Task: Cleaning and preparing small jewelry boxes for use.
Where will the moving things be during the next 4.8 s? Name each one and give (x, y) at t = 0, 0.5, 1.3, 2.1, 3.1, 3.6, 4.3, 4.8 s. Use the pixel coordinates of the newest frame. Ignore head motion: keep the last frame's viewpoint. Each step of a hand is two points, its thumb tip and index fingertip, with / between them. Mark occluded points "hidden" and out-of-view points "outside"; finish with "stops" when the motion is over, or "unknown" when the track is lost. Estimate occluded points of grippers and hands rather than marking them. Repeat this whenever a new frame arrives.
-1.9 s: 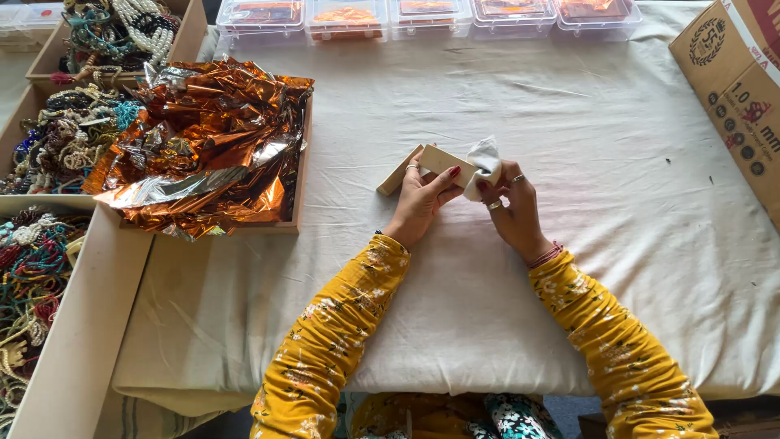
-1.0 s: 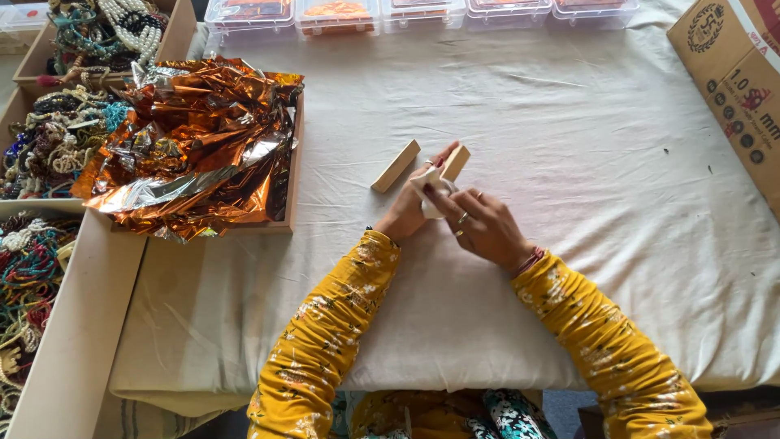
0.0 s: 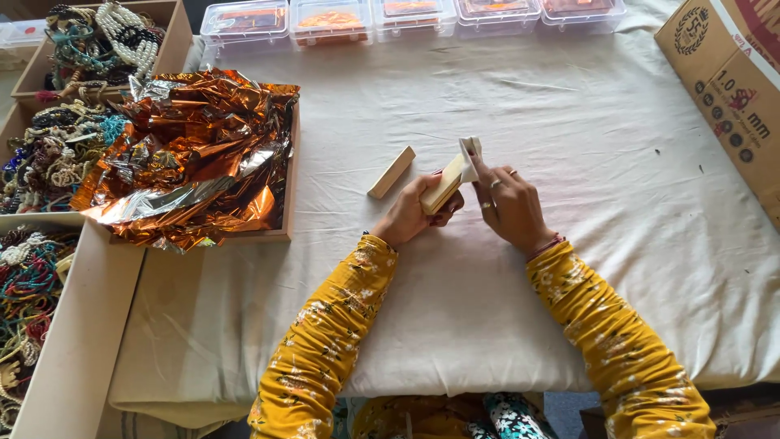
small grooved wooden block: (446, 183) (440, 186) (441, 171) (444, 181) (441, 181) (430, 183) (439, 189) (444, 184)
white wiping cloth: (469, 160) (453, 170) (431, 185) (471, 160) (420, 195) (425, 183) (456, 173) (469, 172)
left hand: (435, 173)/(457, 185) (430, 171)/(451, 188) (421, 167)/(444, 186) (431, 164)/(455, 186) (422, 174)/(446, 166) (415, 168)/(439, 174) (435, 174)/(456, 171) (442, 185)/(457, 166)
right hand: (480, 185)/(474, 149) (468, 193)/(456, 170) (452, 199)/(435, 186) (472, 177)/(475, 156) (442, 208)/(429, 193) (445, 197)/(434, 179) (464, 180)/(465, 163) (477, 170)/(475, 164)

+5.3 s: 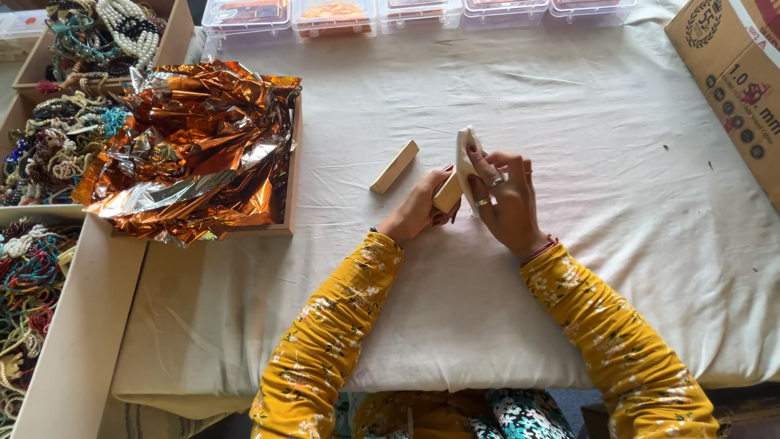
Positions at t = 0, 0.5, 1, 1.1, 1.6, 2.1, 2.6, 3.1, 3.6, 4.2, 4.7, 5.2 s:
small grooved wooden block: (452, 189) (450, 181) (473, 178) (489, 182) (534, 174) (531, 188) stops
small grooved wooden block: (394, 167) (394, 167) (394, 167) (394, 167) (406, 170) (450, 191) (441, 199) (433, 205) stops
white wiping cloth: (467, 161) (471, 158) (486, 169) (486, 152) (548, 143) (434, 205) (422, 201) (448, 170) (444, 179) (443, 195) (458, 186) (444, 191)
left hand: (446, 171)/(459, 195) (442, 163)/(469, 166) (468, 174)/(468, 150) (481, 192)/(480, 152) (405, 183)/(408, 145) (413, 171)/(455, 166) (375, 171)/(451, 162) (374, 174)/(436, 173) stops
right hand: (474, 177)/(472, 146) (472, 180)/(474, 152) (505, 154)/(478, 149) (494, 164)/(485, 156) (550, 151)/(556, 137) (446, 219)/(434, 189) (431, 231)/(412, 197) (430, 232)/(427, 180) (420, 253)/(429, 176) (413, 283)/(411, 204) (431, 238)/(439, 183) (453, 237)/(429, 209)

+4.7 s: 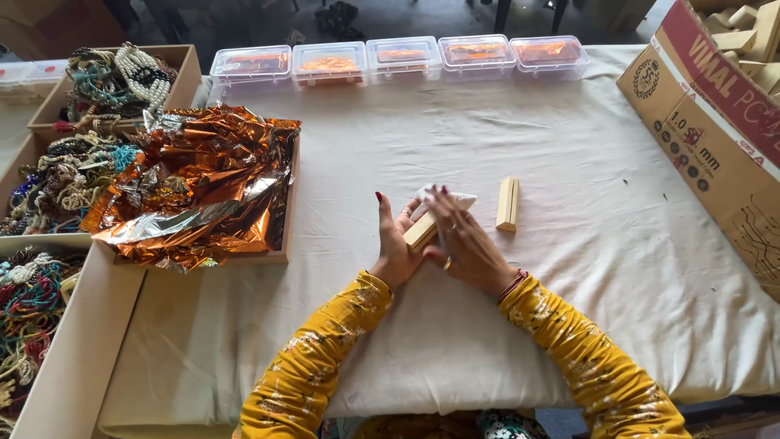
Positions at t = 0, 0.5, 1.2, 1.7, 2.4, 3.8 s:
white wiping cloth: (445, 200) (433, 206) (426, 224) (435, 214) (431, 204) (447, 189)
left hand: (374, 193)/(427, 191) (373, 193)/(423, 190) (375, 195)/(426, 190) (376, 191)/(432, 189) (369, 188)/(428, 185) (402, 190)/(439, 201)
right hand: (422, 249)/(427, 198) (442, 248)/(420, 222) (420, 250)/(406, 232) (427, 245)/(415, 225) (427, 245)/(416, 212) (432, 233)/(425, 200)

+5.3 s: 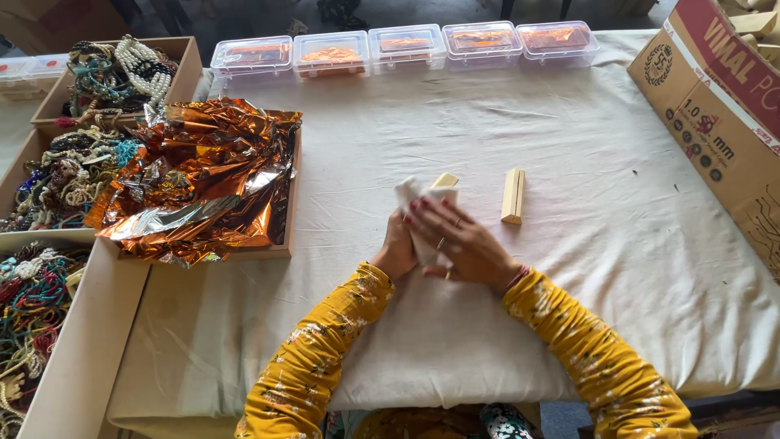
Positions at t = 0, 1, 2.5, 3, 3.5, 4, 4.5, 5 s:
white wiping cloth: (420, 210) (450, 177) (413, 200) (423, 193) (443, 173) (446, 179) (442, 178) (441, 189)
left hand: (407, 202)/(437, 201) (418, 191)/(443, 201) (411, 200)/(434, 204) stops
right hand: (417, 271)/(411, 211) (428, 227)/(439, 174) (414, 251)/(406, 220) (411, 243)/(408, 201) (423, 228)/(425, 183) (425, 235)/(428, 188) (427, 229)/(431, 188) (431, 226)/(442, 180)

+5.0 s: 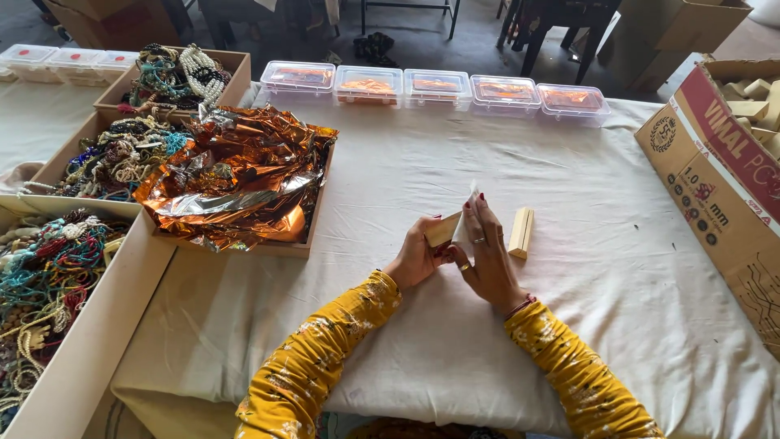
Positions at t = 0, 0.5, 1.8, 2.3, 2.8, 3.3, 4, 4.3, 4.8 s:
small grooved wooden block: (448, 227) (470, 238) (455, 215) (447, 229) (454, 226) (453, 226) (457, 214) (446, 222) (448, 219)
white wiping cloth: (469, 210) (478, 209) (450, 211) (475, 197) (485, 194) (480, 199) (440, 216) (463, 203) (446, 206)
left hand: (435, 217)/(454, 229) (457, 232)/(478, 239) (439, 217)/(454, 223) (442, 221)/(454, 232) (439, 227)/(453, 233) (445, 221)/(462, 225) (436, 218)/(455, 225) (433, 214)/(449, 225) (426, 216)/(445, 224)
right hand: (455, 243)/(471, 202) (490, 221)/(487, 204) (435, 264)/(440, 219) (443, 257)/(454, 206) (454, 249)/(473, 199) (453, 248)/(473, 199) (430, 278)/(435, 222) (445, 258)/(455, 229) (433, 268)/(447, 214)

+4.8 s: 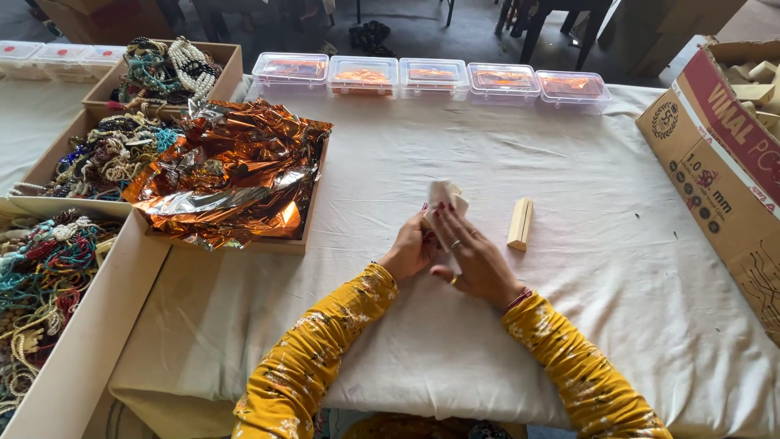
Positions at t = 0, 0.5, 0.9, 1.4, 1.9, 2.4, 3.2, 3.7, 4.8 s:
small grooved wooden block: (446, 212) (454, 205) (446, 200) (457, 200) (452, 219) (460, 217) (456, 210) (458, 207) (455, 224)
white wiping cloth: (444, 199) (436, 207) (437, 203) (435, 205) (463, 191) (472, 196) (435, 208) (427, 219) (469, 206)
left hand: (424, 209)/(444, 217) (430, 209)/(450, 217) (428, 207)/(441, 212) (431, 210)/(451, 214) (438, 208)/(449, 224) (447, 207)/(461, 229) (431, 208)/(452, 220) (434, 207)/(449, 223) (444, 212)/(449, 232)
right hand: (432, 262)/(444, 207) (431, 271)/(438, 215) (430, 269)/(443, 210) (429, 275)/(434, 217) (447, 246)/(456, 200) (471, 223)/(478, 191) (438, 260)/(447, 208) (440, 258)/(439, 224) (474, 221)/(474, 214)

